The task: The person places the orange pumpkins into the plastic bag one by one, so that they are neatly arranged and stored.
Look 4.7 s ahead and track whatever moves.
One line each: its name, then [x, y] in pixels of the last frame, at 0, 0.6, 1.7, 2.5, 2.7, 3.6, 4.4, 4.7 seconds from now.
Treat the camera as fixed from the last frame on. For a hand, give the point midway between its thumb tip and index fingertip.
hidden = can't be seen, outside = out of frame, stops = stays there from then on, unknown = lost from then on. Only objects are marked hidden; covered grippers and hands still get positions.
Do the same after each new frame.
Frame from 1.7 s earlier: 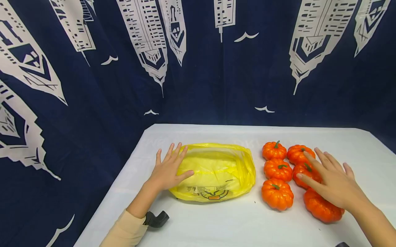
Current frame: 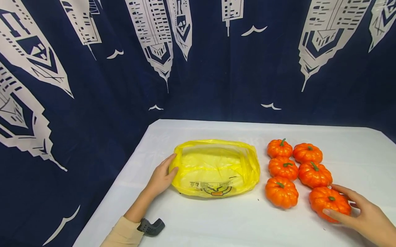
orange toy pumpkin: [308, 154] [308, 154] [308, 154] [308, 151] [307, 149] [274, 143] [242, 153] [233, 156]
right hand: [332, 196] [328, 174] [315, 150] [318, 150] [317, 147] [281, 140] [249, 150] [239, 153]

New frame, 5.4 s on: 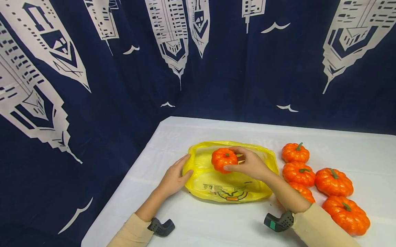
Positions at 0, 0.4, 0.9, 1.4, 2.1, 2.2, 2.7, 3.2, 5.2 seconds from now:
orange toy pumpkin: [225, 161] [216, 160] [208, 158] stops
right hand: [231, 158] [220, 157] [214, 154] [214, 153] [222, 154] [225, 154] [244, 157] [280, 158] [344, 176]

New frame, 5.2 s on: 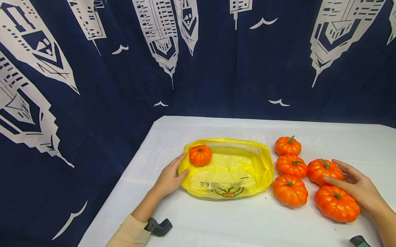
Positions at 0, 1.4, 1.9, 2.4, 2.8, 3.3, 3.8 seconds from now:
orange toy pumpkin: [325, 172] [329, 166] [312, 164] [278, 161] [256, 158] [236, 158] [227, 157]
right hand: [333, 166] [339, 159] [319, 159] [286, 156] [263, 152] [242, 152] [233, 151]

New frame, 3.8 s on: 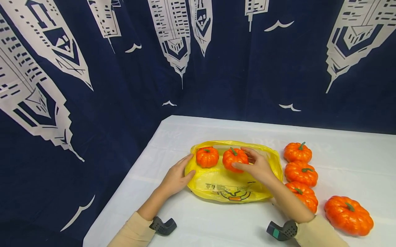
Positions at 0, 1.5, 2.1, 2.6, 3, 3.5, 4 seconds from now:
orange toy pumpkin: [235, 160] [230, 153] stops
right hand: [241, 154] [237, 149] [241, 150] [245, 155] [250, 162] [271, 169] [296, 173]

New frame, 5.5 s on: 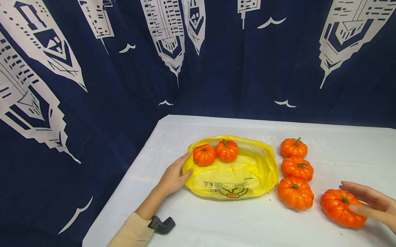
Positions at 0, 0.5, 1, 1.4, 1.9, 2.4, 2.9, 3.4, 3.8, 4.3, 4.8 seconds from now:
orange toy pumpkin: [343, 209] [343, 209] [343, 208] [343, 206] [340, 202] [328, 193] [307, 181] [283, 170] [269, 166] [253, 160] [247, 158]
right hand: [347, 192] [342, 197] [340, 197] [339, 196] [339, 192] [330, 184] [311, 173] [287, 163] [273, 159] [256, 153] [249, 151]

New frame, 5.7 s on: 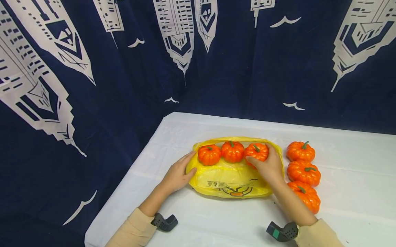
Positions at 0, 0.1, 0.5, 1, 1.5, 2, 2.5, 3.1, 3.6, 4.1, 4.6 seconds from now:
right hand: [263, 150] [264, 151] [264, 152] [263, 152] [263, 149] [264, 142] [285, 131] [303, 132] [317, 130] [317, 136] [309, 148]

